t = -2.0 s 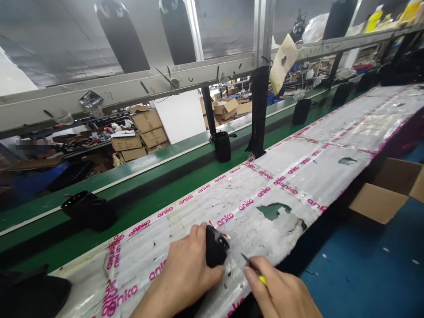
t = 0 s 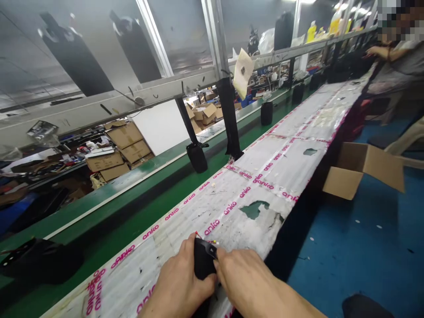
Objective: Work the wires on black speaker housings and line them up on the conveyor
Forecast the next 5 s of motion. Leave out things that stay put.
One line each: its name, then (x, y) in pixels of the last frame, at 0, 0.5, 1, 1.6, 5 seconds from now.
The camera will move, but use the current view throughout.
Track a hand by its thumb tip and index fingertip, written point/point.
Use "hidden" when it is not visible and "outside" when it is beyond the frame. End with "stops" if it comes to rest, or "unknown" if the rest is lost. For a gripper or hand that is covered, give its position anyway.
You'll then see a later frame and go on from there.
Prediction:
black speaker housing with wires: (204, 259) (202, 275) (185, 260) (185, 265) (223, 178)
yellow and black utility knife: (217, 254) (229, 263) (205, 258) (203, 263) hidden
left hand: (210, 271)/(198, 234) (207, 266)/(198, 235) (193, 261)/(174, 227) (192, 271)/(163, 228) unknown
right hand: (224, 262)/(222, 264) (225, 261)/(225, 266) (207, 259)/(203, 265) (208, 266)/(204, 274) unknown

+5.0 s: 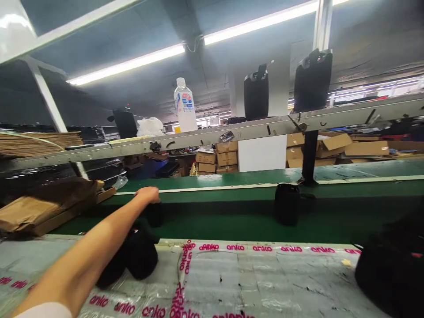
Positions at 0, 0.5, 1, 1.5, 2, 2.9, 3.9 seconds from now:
black speaker housing with wires: hidden (173, 194) outside outside outside outside outside

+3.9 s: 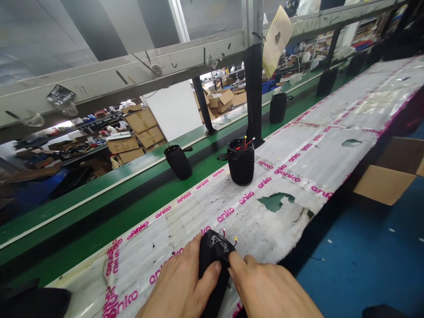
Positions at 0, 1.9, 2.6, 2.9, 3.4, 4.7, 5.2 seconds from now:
black speaker housing with wires: (213, 268) (211, 254) (211, 252) (213, 252) (214, 249) (207, 254) (218, 264)
yellow and black utility knife: (230, 266) hidden (237, 261) (236, 262) (230, 260) hidden (245, 270)
left hand: (215, 262)/(210, 237) (215, 265)/(208, 229) (214, 266)/(208, 225) (216, 266)/(209, 226) (215, 262)/(210, 225) (209, 269)/(193, 228) (220, 280)/(205, 236)

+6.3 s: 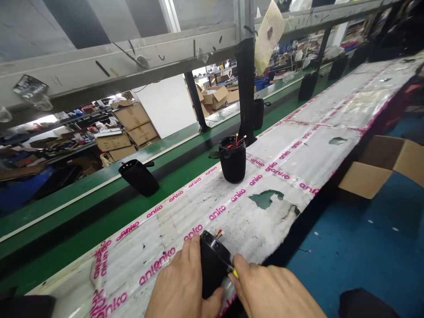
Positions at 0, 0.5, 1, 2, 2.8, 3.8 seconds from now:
black speaker housing with wires: (213, 264) (211, 260) (204, 259) (208, 267) stops
yellow and black utility knife: (234, 271) (236, 273) (234, 262) (235, 272) (232, 270) (236, 274)
left hand: (209, 286)/(198, 240) (206, 280)/(196, 232) (206, 279)/(201, 233) (210, 274)/(207, 241) (210, 274)/(202, 240) (212, 285)/(198, 236)
right hand: (247, 278)/(240, 278) (237, 275)/(234, 274) (233, 266)/(235, 271) (234, 275)/(233, 280) (239, 273)/(234, 273) (233, 276)/(230, 276)

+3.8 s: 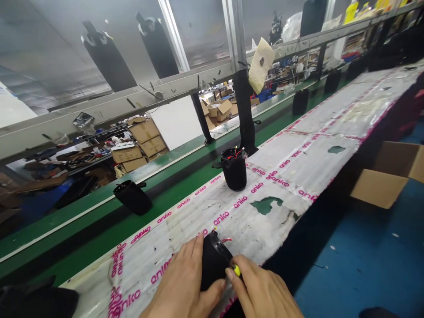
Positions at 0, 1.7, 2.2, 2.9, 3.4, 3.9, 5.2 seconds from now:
black speaker housing with wires: (214, 262) (210, 175) stops
black speaker housing with wires: (132, 197) (132, 197) (122, 207) (198, 275) (203, 259) (200, 264) (201, 260)
yellow and black utility knife: (236, 269) hidden hidden (240, 258) (236, 260) (236, 263) (229, 261)
left hand: (215, 277)/(203, 236) (163, 182)/(146, 176) (115, 197)/(103, 197) (203, 283)/(202, 248) (206, 279)/(193, 246) (204, 265)/(199, 233) (205, 265)/(198, 229)

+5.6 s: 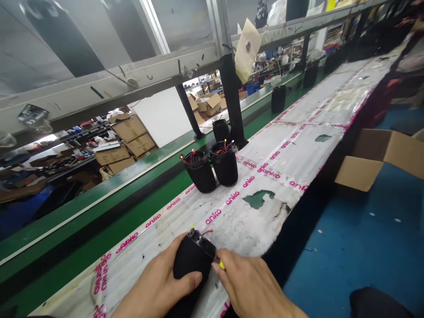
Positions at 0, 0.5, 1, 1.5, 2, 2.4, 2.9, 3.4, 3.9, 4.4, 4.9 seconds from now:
black speaker housing with wires: (193, 263) (193, 260) (194, 258) (194, 255) (194, 252) (193, 254) (193, 253) (194, 253) (195, 253) (194, 249) (199, 249)
yellow and black utility knife: (221, 263) (219, 256) (217, 255) (232, 238) (222, 255) (216, 252) (216, 251) (217, 251) (216, 251) (213, 252) (224, 244)
left hand: (198, 265)/(191, 230) (198, 267)/(193, 231) (198, 267)/(192, 231) (197, 261)/(187, 229) (198, 267)/(187, 224) (196, 272)/(190, 226) (194, 268)/(189, 225) (195, 270)/(189, 225) (194, 267)/(190, 223) (196, 262)/(189, 222) (203, 261)/(194, 219)
right hand: (219, 258)/(219, 261) (215, 257)/(216, 263) (215, 256)/(217, 261) (225, 241)/(220, 246) (216, 257)/(215, 260) (214, 252)/(215, 258) (213, 250)/(214, 257) (213, 250)/(215, 258) (214, 250)/(214, 257) (215, 249)/(214, 255) (221, 243)/(221, 252)

